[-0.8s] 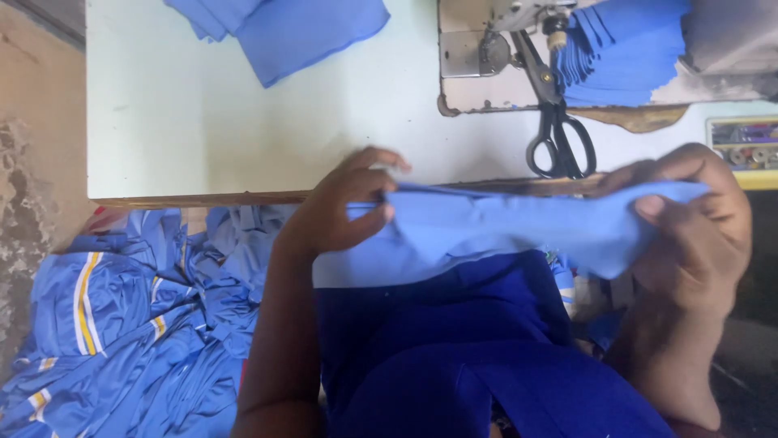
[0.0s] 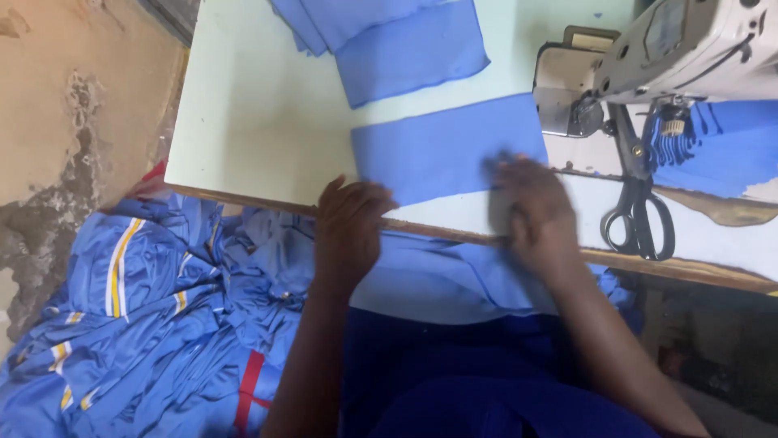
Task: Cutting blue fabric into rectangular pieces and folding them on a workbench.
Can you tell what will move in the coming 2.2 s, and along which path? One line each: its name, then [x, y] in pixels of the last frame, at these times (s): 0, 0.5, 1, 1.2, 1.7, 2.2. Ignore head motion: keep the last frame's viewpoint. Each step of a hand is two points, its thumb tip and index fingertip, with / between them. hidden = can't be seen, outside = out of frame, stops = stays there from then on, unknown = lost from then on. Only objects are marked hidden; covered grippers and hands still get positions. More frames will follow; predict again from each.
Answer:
folded blue fabric rectangle: [447, 148] [447, 132] [449, 122] [450, 121] [457, 155] [472, 212]
black-handled scissors: [635, 183] [635, 183] [635, 183] [635, 183] [631, 180] [581, 345]
left hand: [385, 210]/[396, 208] [421, 176]/[392, 132] [421, 166]/[392, 121] [417, 166]/[390, 120] [491, 156]/[483, 123] [513, 215]/[499, 183]
right hand: [511, 202]/[496, 175] [465, 198]/[485, 141] [480, 173]/[507, 122] [570, 207]/[592, 168] [626, 235]/[640, 228] [611, 412]/[583, 408]

